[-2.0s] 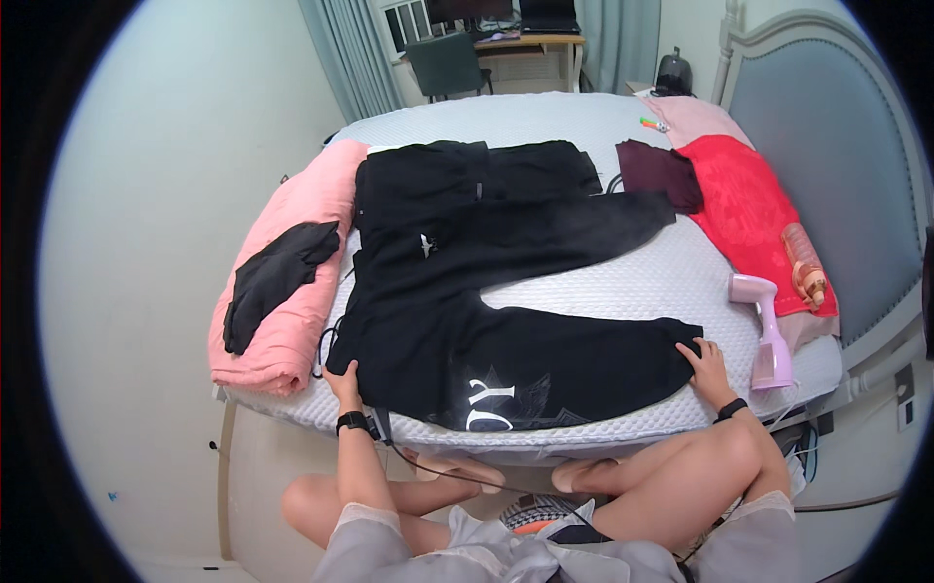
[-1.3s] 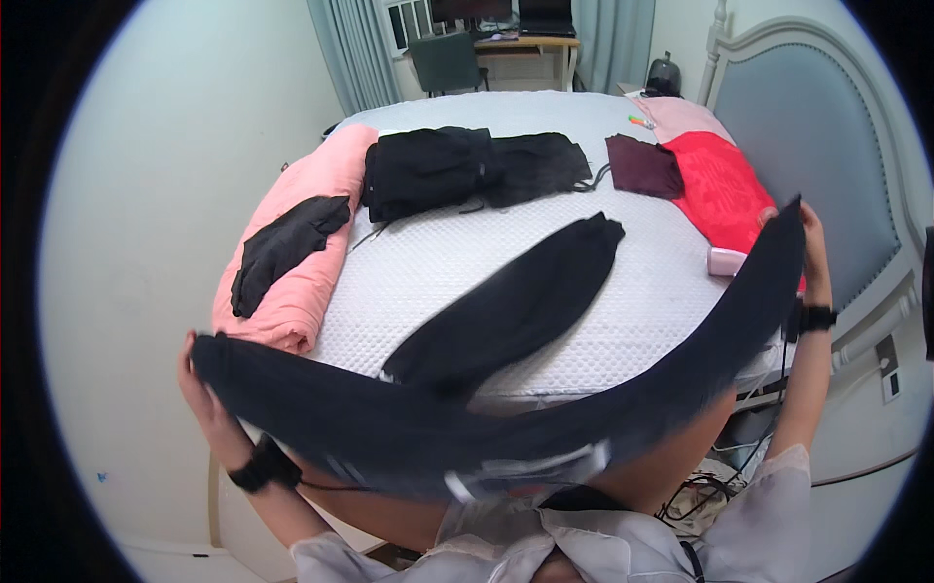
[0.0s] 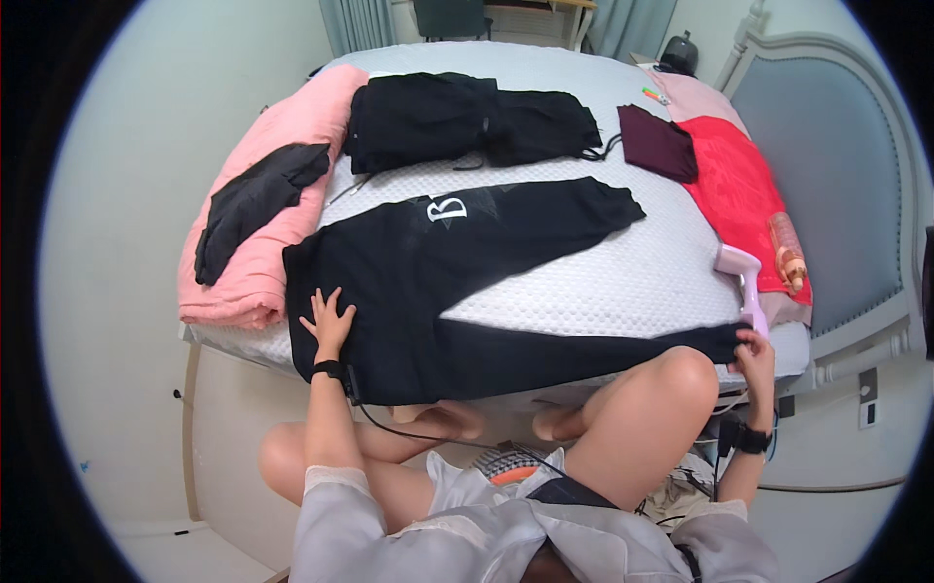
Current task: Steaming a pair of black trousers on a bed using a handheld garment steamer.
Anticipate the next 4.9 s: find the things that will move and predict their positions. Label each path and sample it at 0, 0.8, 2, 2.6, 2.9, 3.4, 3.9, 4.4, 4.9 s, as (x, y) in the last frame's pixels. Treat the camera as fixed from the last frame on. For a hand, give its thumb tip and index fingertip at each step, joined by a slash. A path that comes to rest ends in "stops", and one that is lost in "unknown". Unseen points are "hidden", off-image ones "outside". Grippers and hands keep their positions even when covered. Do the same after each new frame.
black trousers with white lettering: (416, 291) (422, 287) (462, 304) (483, 303) (486, 307) (490, 307) (493, 294) (476, 299) (479, 308)
left hand: (353, 310)/(337, 289) (313, 311)/(285, 308) (311, 258)/(312, 257) (312, 252)/(311, 253) (316, 264)/(302, 267) (439, 278)/(423, 252) (520, 349)/(523, 308) (492, 350)/(505, 323) (476, 383)/(495, 339)
right hand: (739, 348)/(737, 335) (635, 321)/(633, 305) (700, 250)/(717, 242) (728, 266)/(737, 269) (680, 278)/(685, 266) (654, 269)/(661, 267) (664, 266)/(674, 252) (658, 311)/(652, 289) (692, 298)/(687, 290)

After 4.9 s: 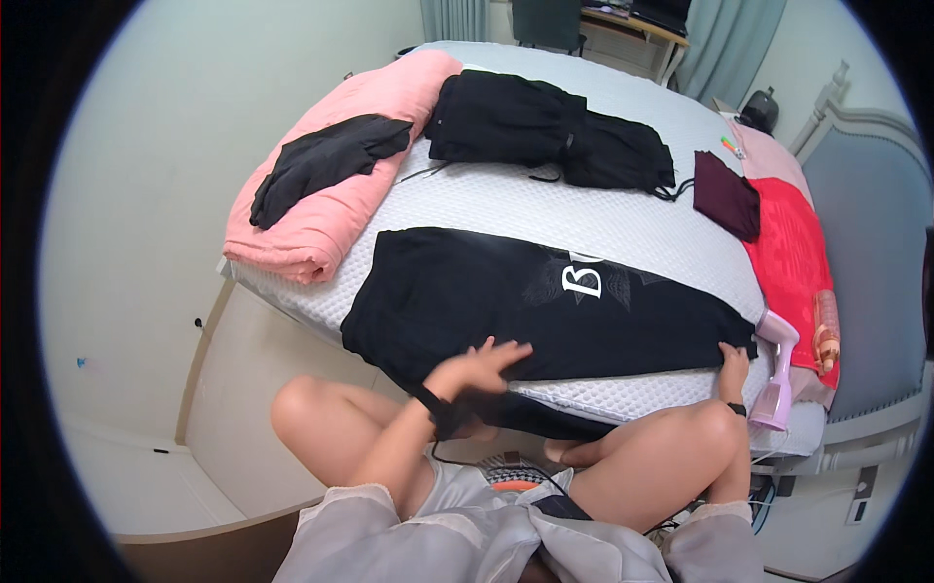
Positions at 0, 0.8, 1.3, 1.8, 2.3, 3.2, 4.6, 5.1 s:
left hand: (500, 390)/(528, 351) (402, 219)/(392, 225) (415, 224)/(403, 236) (411, 224)/(406, 217) (398, 232)/(396, 216) (485, 252)/(485, 229) (445, 276)/(440, 252) (489, 305)/(484, 277)
right hand: (725, 354)/(722, 345) (713, 338)/(729, 328) (720, 337)/(736, 320) (664, 319)/(683, 308) unknown

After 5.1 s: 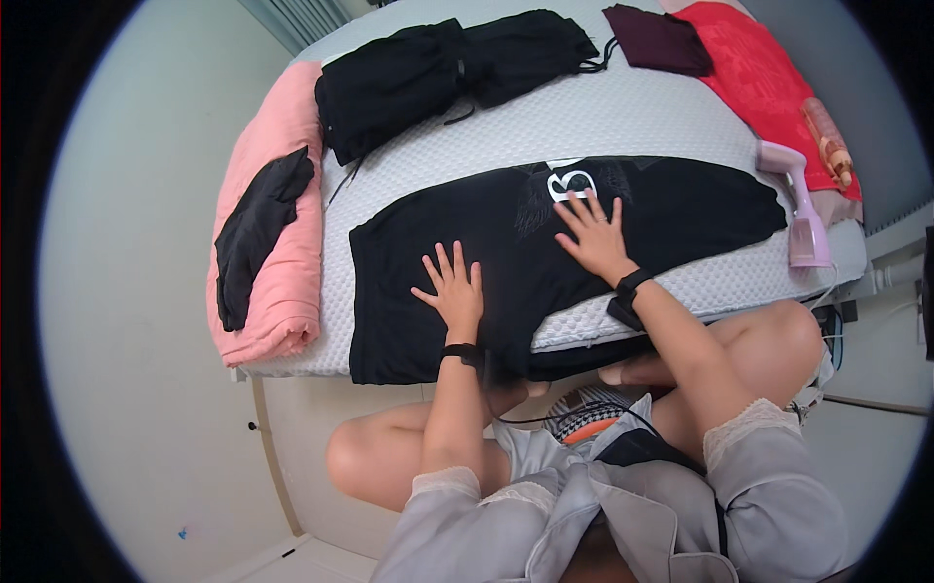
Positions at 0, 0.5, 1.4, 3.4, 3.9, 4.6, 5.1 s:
black trousers with white lettering: (514, 265) (498, 270) (510, 264) (547, 253) (551, 246) (564, 237) (553, 246)
left hand: (474, 267)/(455, 244) (575, 321)/(566, 285) (371, 295)/(342, 298) (535, 247)/(507, 226) (534, 258)/(516, 227) (588, 288)/(561, 247) unknown
right hand: (559, 238)/(558, 206) (482, 270)/(474, 234) (563, 234)/(562, 203) (719, 176)/(731, 182) (723, 172)/(738, 171) (712, 197)/(721, 172) (659, 244)/(653, 209)

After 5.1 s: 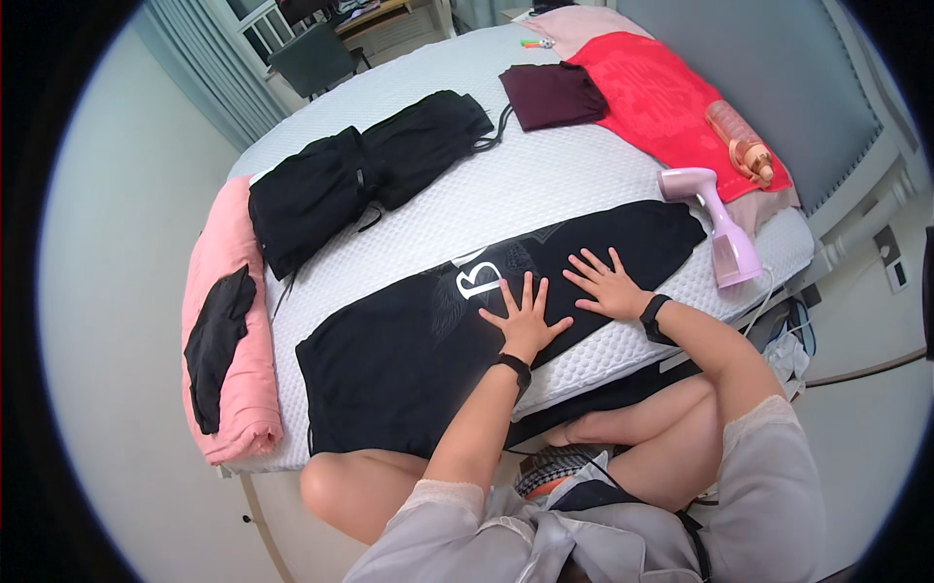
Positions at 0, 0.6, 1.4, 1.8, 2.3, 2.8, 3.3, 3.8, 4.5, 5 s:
pink handheld garment steamer: (718, 217) (712, 210) (678, 224) (677, 212) (706, 204) (699, 158) (530, 181) (449, 232) (350, 324) (355, 331)
right hand: (579, 306)/(566, 273) (703, 216)/(720, 197) (671, 237)/(670, 230) (672, 220)/(678, 209) (706, 214)/(713, 200) (689, 168)/(696, 152) (500, 161)/(523, 166) (434, 224)/(454, 199) (358, 334)/(353, 314) (365, 333)/(355, 312)

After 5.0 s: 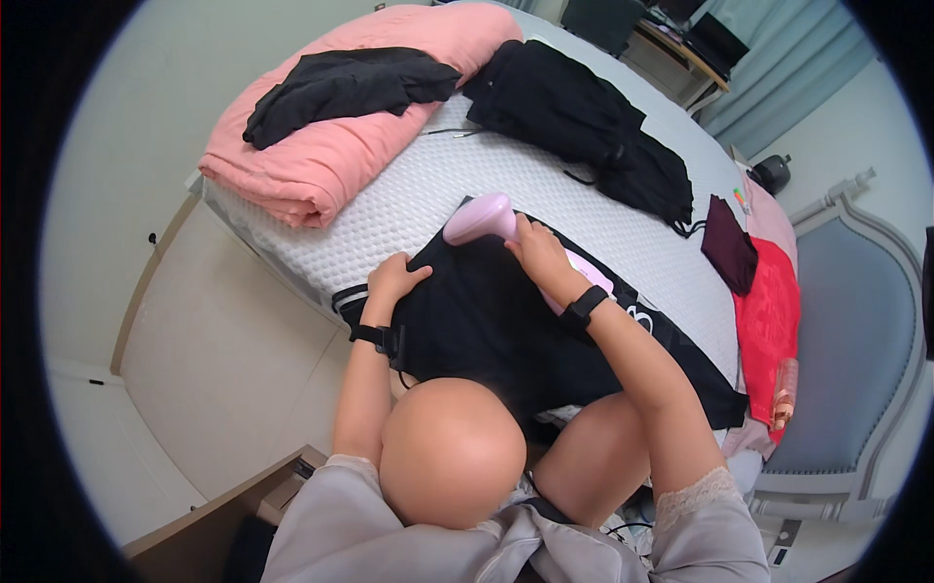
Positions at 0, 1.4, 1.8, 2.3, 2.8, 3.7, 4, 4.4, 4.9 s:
pink handheld garment steamer: (525, 240) (528, 247) (528, 248) (525, 238) (525, 242) (516, 253) (515, 262) stops
right hand: (508, 244)/(519, 222) (524, 261)/(524, 222) (524, 260)/(525, 222) (516, 246)/(519, 221) (516, 250)/(520, 223) (512, 266)/(509, 229) (508, 277)/(505, 238) stops

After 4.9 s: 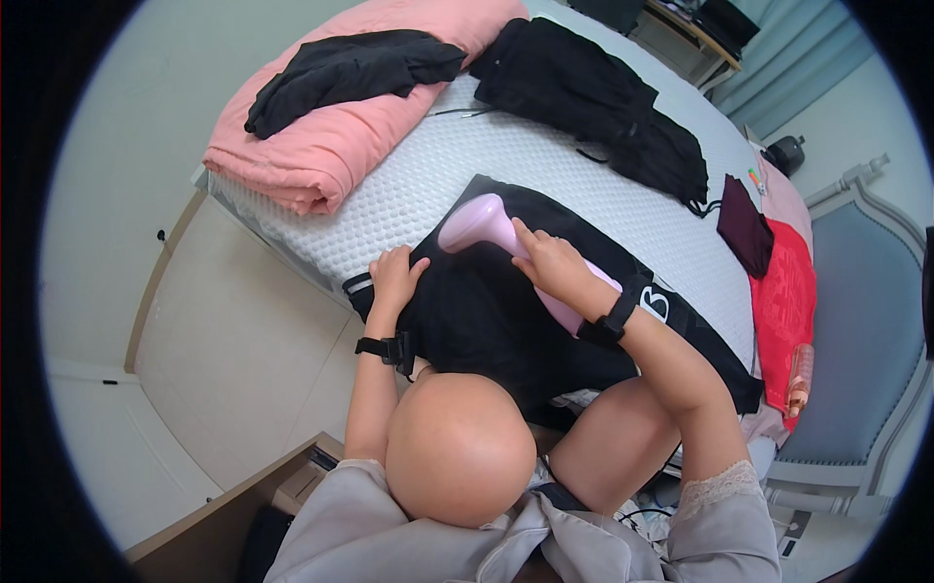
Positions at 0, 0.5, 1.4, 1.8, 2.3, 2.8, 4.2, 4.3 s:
black trousers with white lettering: (537, 318) (536, 328) (543, 318) (544, 328) (544, 339) (540, 343) (551, 338) (552, 334)
pink handheld garment steamer: (522, 248) (506, 249) (537, 244) (542, 267) (536, 279) (553, 296) (556, 292) (560, 286)
left hand: (427, 262)/(409, 256) (426, 261)/(409, 261) (422, 258)/(406, 254) (408, 242)/(396, 249) (419, 254)/(416, 241) (433, 264)/(438, 248) (427, 268)/(426, 249) (426, 269)/(426, 250)
right hand: (519, 263)/(518, 221) (502, 262)/(503, 220) (534, 259)/(528, 216) (535, 280)/(524, 237) (524, 290)/(516, 249) (537, 313)/(528, 274) (551, 308)/(541, 268) (554, 303)/(544, 262)

